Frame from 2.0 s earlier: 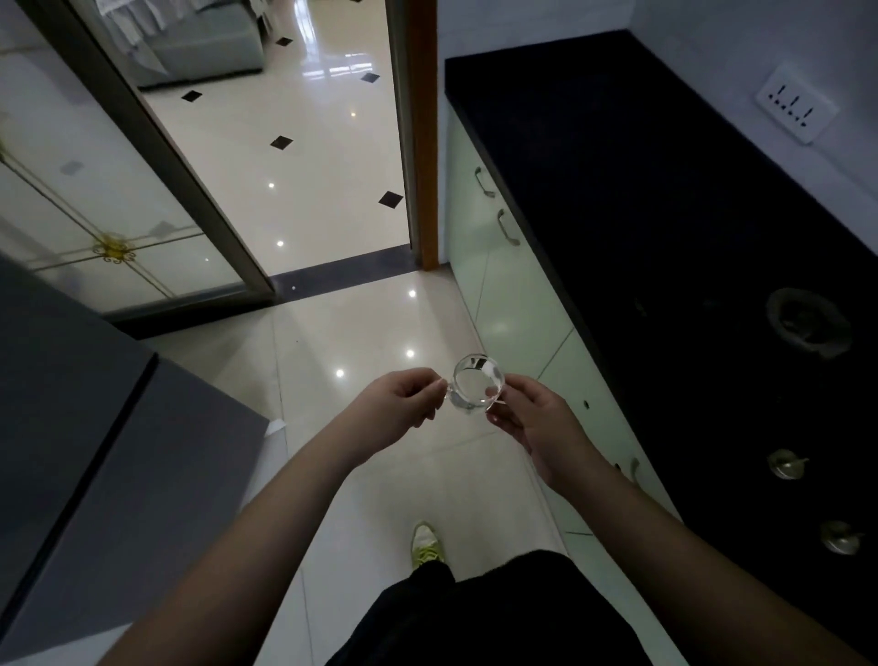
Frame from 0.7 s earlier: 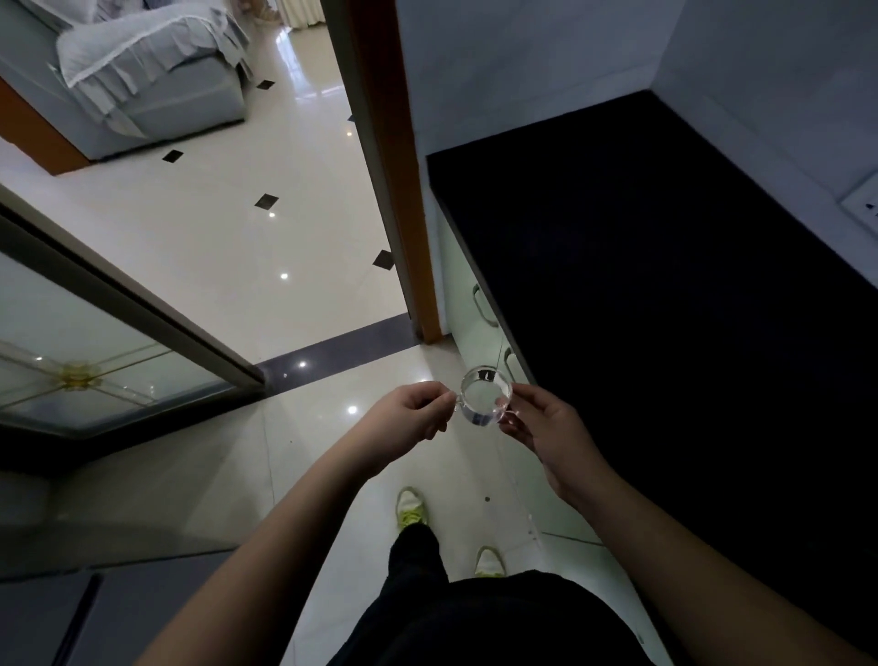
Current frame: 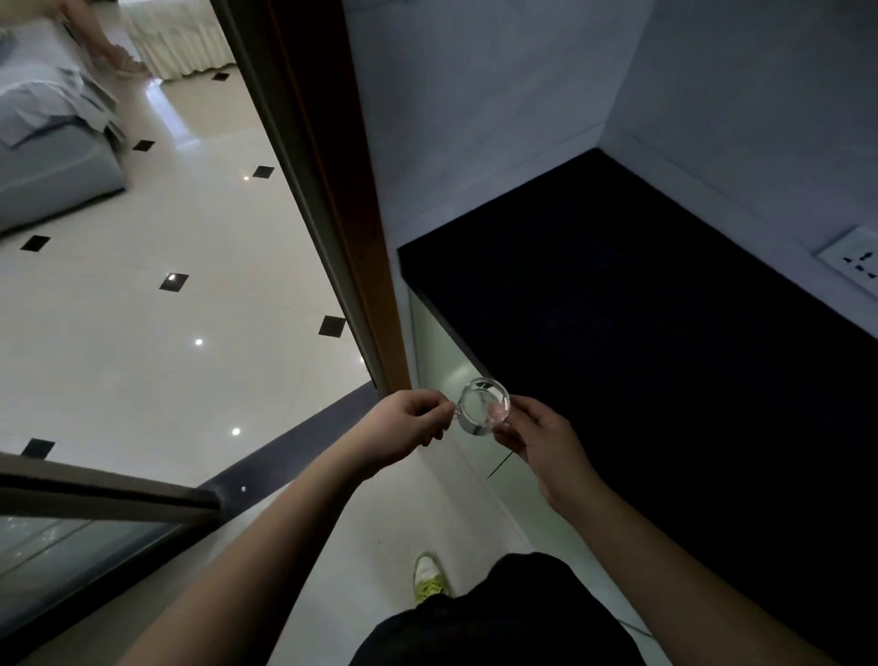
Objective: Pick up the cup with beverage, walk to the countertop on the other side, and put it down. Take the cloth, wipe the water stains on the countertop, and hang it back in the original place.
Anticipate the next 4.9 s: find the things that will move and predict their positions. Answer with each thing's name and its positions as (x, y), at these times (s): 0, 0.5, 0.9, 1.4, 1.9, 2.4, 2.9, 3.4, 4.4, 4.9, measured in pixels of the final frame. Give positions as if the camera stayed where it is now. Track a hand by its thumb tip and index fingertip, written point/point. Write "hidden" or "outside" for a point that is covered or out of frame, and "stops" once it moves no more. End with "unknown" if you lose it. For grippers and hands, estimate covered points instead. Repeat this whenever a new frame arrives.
small clear glass cup with handle: (481, 406) (497, 335) (508, 288) (502, 248) (503, 230) stops
left hand: (456, 402)/(451, 430) (472, 328)/(469, 348) (489, 280)/(485, 299) (484, 240)/(481, 253) (487, 231)/(488, 240) (488, 231)/(491, 240) (487, 232)/(488, 241) (472, 240)/(475, 241) (601, 391)/(622, 381) outside/(725, 665)
right hand: (505, 407)/(494, 398) (517, 334)/(510, 327) (533, 281)/(522, 273) (525, 247)/(513, 242) (521, 225)/(512, 214) (521, 223)/(513, 219) (518, 228)/(516, 223) (524, 235)/(520, 233) (614, 423)/(644, 432) outside

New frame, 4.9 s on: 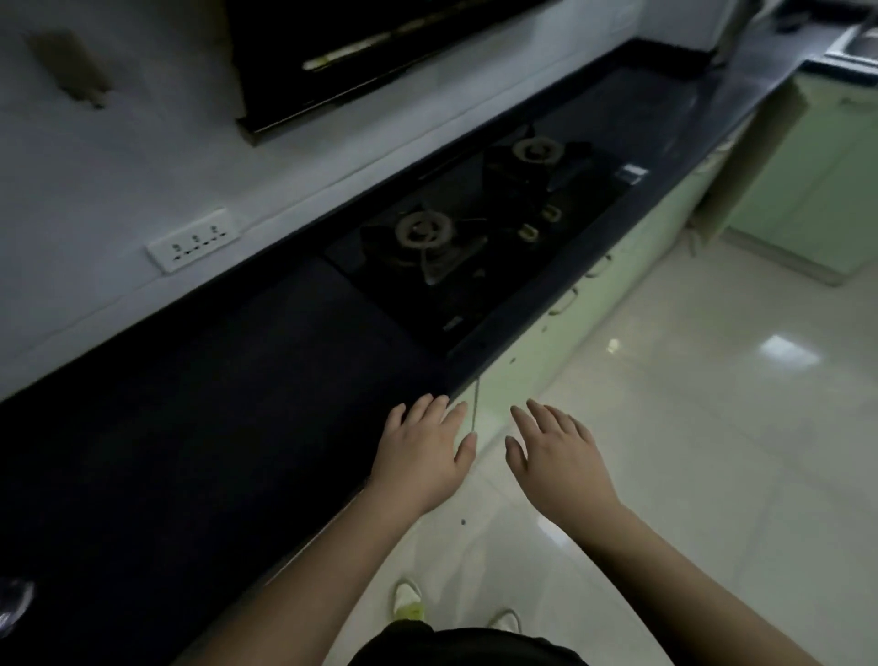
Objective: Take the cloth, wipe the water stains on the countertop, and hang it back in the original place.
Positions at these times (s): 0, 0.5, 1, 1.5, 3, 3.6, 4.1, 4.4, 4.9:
left hand: (472, 429)/(462, 393) (600, 374)/(599, 343) (670, 326)/(677, 298) (810, 295)/(818, 270) outside outside outside/(875, 3) outside outside
right hand: (512, 440)/(521, 425) (649, 401)/(659, 393) (714, 344)/(732, 336) (849, 324)/(852, 327) outside outside outside outside outside

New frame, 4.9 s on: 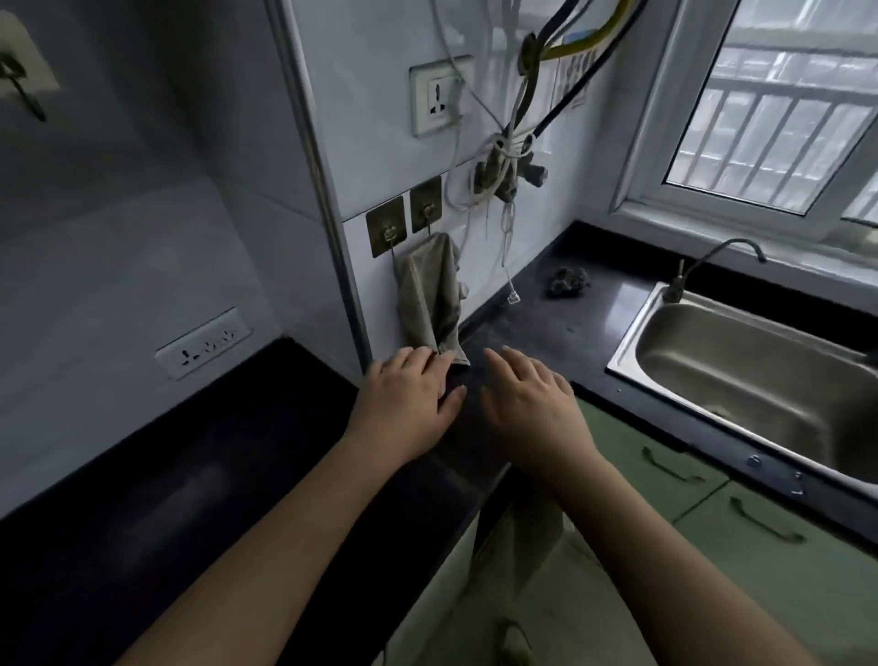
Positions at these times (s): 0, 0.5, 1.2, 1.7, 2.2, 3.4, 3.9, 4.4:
gray cleaning cloth: (432, 297) (429, 317) (421, 326) (429, 319) (426, 306) (274, 524) (127, 610) (13, 482)
left hand: (465, 385)/(448, 346) (433, 275)/(417, 265) (413, 280)/(408, 279) (405, 252)/(404, 261) (388, 228)/(392, 229) (36, 572)/(51, 567) outside outside
right hand: (479, 385)/(485, 342) (470, 263)/(454, 240) (431, 233)/(427, 238) (452, 227)/(445, 229) (449, 213)/(446, 215) (303, 451)/(339, 461) (137, 499)/(137, 493) (13, 380)/(1, 377)

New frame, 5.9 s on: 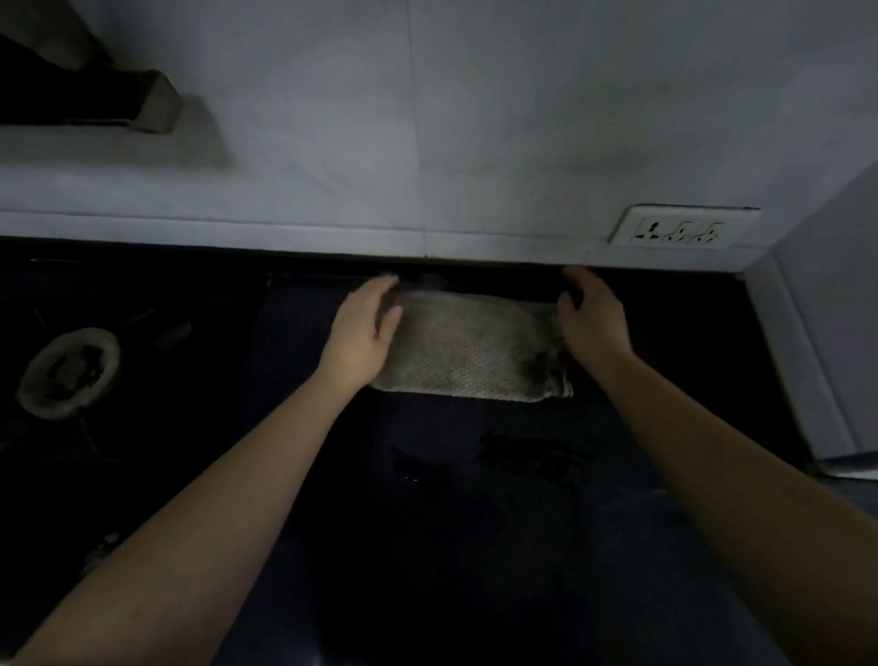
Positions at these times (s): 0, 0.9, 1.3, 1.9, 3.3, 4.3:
gray cleaning cloth: (473, 346) (464, 352) (467, 407) (463, 521) (494, 405) (583, 386)
left hand: (396, 307)/(391, 279) (428, 354)/(428, 321) (429, 412)/(429, 372) (429, 549)/(436, 487) (477, 427)/(481, 377) (565, 411)/(559, 363)
right hand: (568, 295)/(569, 271) (487, 356)/(499, 320) (499, 413)/(505, 373) (499, 527)/(512, 475) (501, 416)/(523, 363) (605, 394)/(617, 351)

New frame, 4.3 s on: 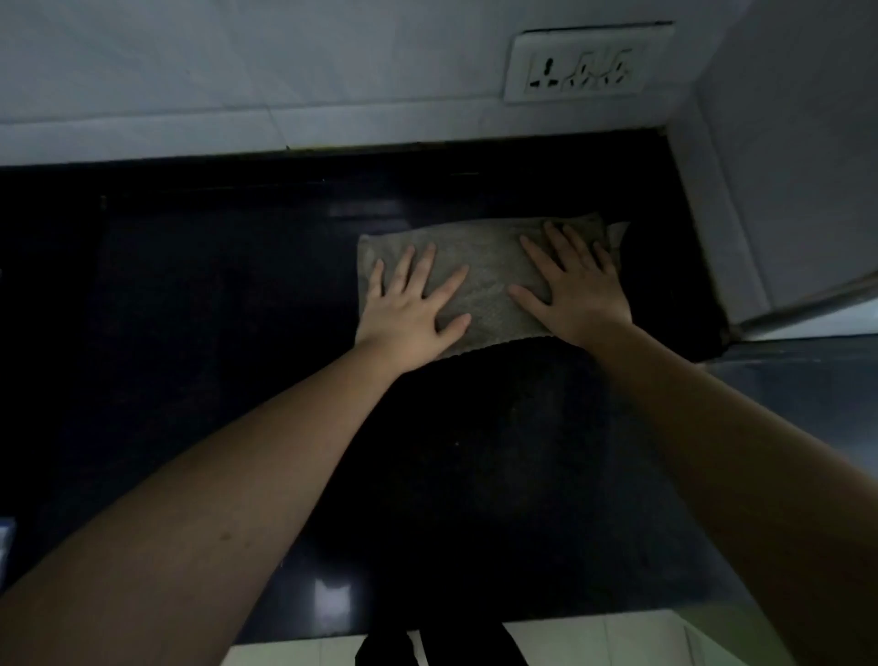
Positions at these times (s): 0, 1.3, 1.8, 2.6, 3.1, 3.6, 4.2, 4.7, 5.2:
gray cleaning cloth: (490, 283) (315, 540) (206, 486) (217, 270) (220, 255) (205, 429) (231, 557) (242, 555) (211, 578)
left hand: (469, 313)/(461, 260) (275, 591)/(279, 512) (167, 524)/(172, 457) (176, 291)/(181, 246) (184, 271)/(184, 229) (168, 469)/(165, 404) (185, 594)/(196, 516) (226, 474)/(226, 454) (193, 487)/(214, 460)
right hand: (514, 289)/(529, 238) (326, 565)/(370, 478) (213, 504)/(251, 421) (228, 277)/(248, 225) (230, 266)/(248, 216) (221, 445)/(241, 372) (264, 582)/(290, 507) (245, 636)/(236, 664) (231, 646)/(218, 660)

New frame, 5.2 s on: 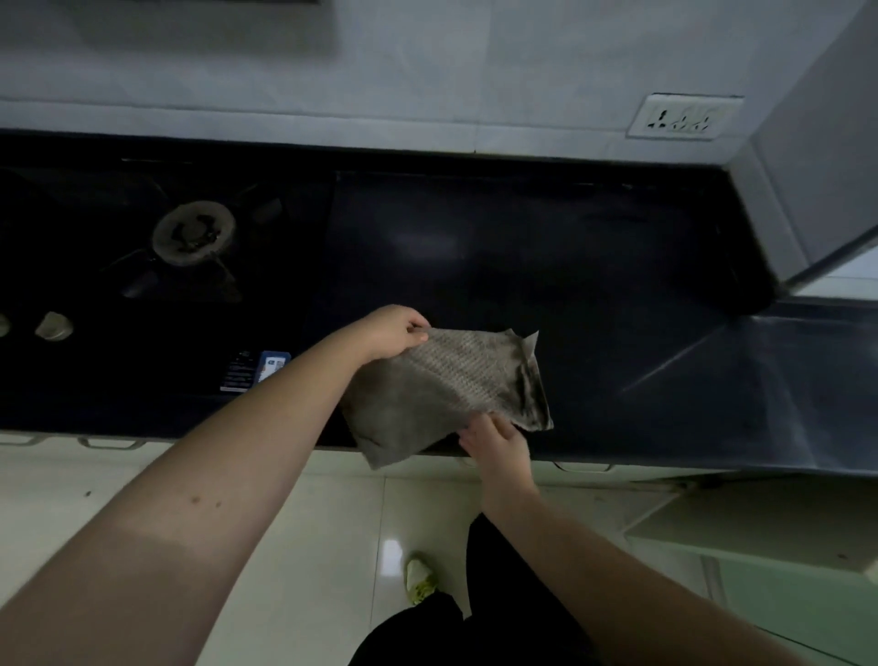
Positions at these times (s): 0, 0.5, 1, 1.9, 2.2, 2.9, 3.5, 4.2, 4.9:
gray cleaning cloth: (442, 389) (481, 391) (524, 268) (505, 356) (500, 357) (494, 363) (538, 374) (768, 429) outside
left hand: (429, 335)/(431, 329) (455, 342)/(468, 349) (479, 253)/(483, 212) (451, 360)/(453, 355) (462, 348)/(461, 349) (470, 342)/(465, 331) (499, 354)/(496, 341) (724, 382)/(722, 369) outside
right hand: (467, 418)/(460, 424) (528, 354)/(537, 357) (596, 275)/(595, 250) (562, 368)/(558, 357) (545, 340)/(542, 341) (534, 348)/(538, 345) (590, 367)/(592, 363) (857, 445)/(859, 444) outside

